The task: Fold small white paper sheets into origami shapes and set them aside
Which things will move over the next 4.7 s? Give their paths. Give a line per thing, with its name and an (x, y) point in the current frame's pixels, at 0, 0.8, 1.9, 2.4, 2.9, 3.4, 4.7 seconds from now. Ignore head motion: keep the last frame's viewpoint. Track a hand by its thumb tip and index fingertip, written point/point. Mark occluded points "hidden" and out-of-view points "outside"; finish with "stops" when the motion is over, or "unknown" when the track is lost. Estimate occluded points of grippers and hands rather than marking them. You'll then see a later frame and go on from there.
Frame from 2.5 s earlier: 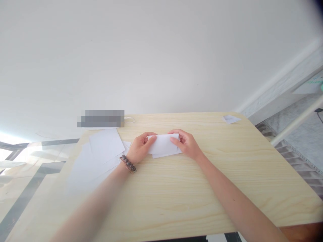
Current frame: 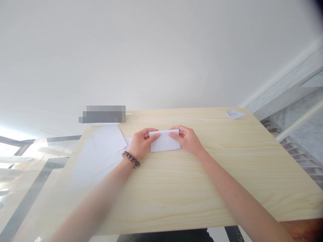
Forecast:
white folded paper sheet: (165, 140) (165, 144) (166, 154) (165, 148) (165, 145) (167, 151) (172, 150)
left hand: (159, 135)/(159, 132) (160, 135)/(159, 137) (163, 141)/(163, 144) (160, 137)/(160, 138) (159, 135)/(159, 137) (163, 140)/(163, 142) (162, 140)/(163, 139)
right hand: (171, 134)/(169, 132) (171, 139)/(169, 138) (167, 143)/(167, 146) (179, 140)/(180, 142) (180, 132)/(176, 135) (169, 139)/(167, 140) (174, 140)/(174, 142)

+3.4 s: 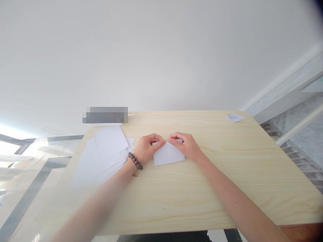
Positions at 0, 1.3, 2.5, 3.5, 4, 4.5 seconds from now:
white folded paper sheet: (168, 152) (174, 151) (170, 151) (164, 148) (170, 151) (177, 146)
right hand: (170, 140)/(169, 142) (176, 142)/(175, 144) (173, 142)/(173, 143) (183, 140)/(182, 143) (178, 138)/(177, 141) (185, 134)/(184, 137)

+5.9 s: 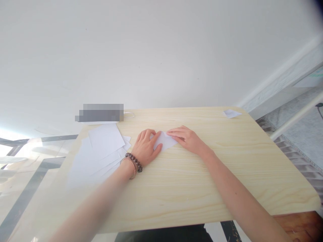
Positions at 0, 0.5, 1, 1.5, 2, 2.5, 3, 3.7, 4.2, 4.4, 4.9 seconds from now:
white folded paper sheet: (164, 141) (164, 141) (164, 142) (164, 142) (164, 142) (164, 142) (164, 142) (161, 148) (162, 153) stops
left hand: (161, 145)/(162, 133) (161, 145)/(164, 133) (161, 145)/(164, 133) (161, 145)/(164, 134) (162, 145)/(165, 134) (162, 144)/(165, 134) (160, 142)/(162, 135) (158, 140)/(158, 138) (160, 141)/(160, 144) stops
right hand: (175, 137)/(166, 135) (174, 139)/(166, 135) (176, 139)/(166, 135) (177, 139)/(166, 136) (172, 139)/(165, 135) (173, 137)/(168, 138) (177, 135)/(174, 137) (167, 141)/(166, 139) (166, 142)/(166, 144) stops

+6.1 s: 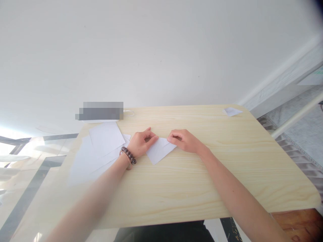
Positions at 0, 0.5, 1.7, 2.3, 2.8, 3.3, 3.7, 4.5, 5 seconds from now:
white folded paper sheet: (160, 149) (163, 149) (163, 148) (159, 153) (164, 146) (167, 142) (165, 133) (164, 129) (162, 129)
left hand: (158, 138)/(156, 143) (157, 141)/(160, 144) (158, 139)/(158, 144) (160, 141)/(159, 145) (155, 140)/(162, 136) (158, 140)/(163, 138) (157, 139)/(161, 137) (163, 148)/(164, 134) (163, 148)/(166, 135)
right hand: (170, 140)/(172, 145) (171, 139)/(174, 144) (175, 137)/(177, 142) (169, 140)/(170, 143) (175, 133)/(175, 137) (174, 134)/(172, 129) (168, 147)/(165, 140) (172, 131)/(172, 135) (171, 131)/(173, 133)

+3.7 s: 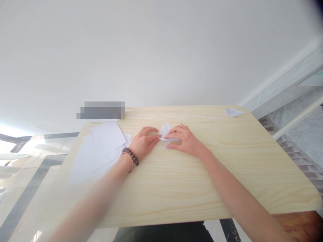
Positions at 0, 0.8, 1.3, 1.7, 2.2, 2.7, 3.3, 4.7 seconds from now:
left hand: (158, 139)/(162, 137) (164, 147)/(165, 134) (164, 148)/(167, 135) (164, 148)/(169, 137) (165, 148)/(168, 137) (165, 148)/(167, 140) (164, 149)/(166, 142) (163, 149)/(167, 143)
right hand: (168, 147)/(166, 140) (173, 131)/(172, 135) (172, 131)/(174, 133) (171, 131)/(174, 133) (171, 131)/(174, 133) (171, 131)/(174, 132) (171, 137)/(172, 128) (173, 136)/(172, 126)

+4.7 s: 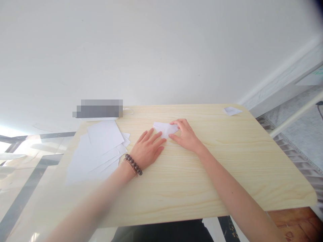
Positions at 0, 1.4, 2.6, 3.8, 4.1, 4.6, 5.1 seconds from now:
right hand: (172, 135)/(170, 124) (169, 138)/(169, 125) (169, 138)/(169, 127) (175, 133)/(170, 125) (176, 132)/(170, 125) (178, 131)/(170, 124) (180, 132)/(169, 124)

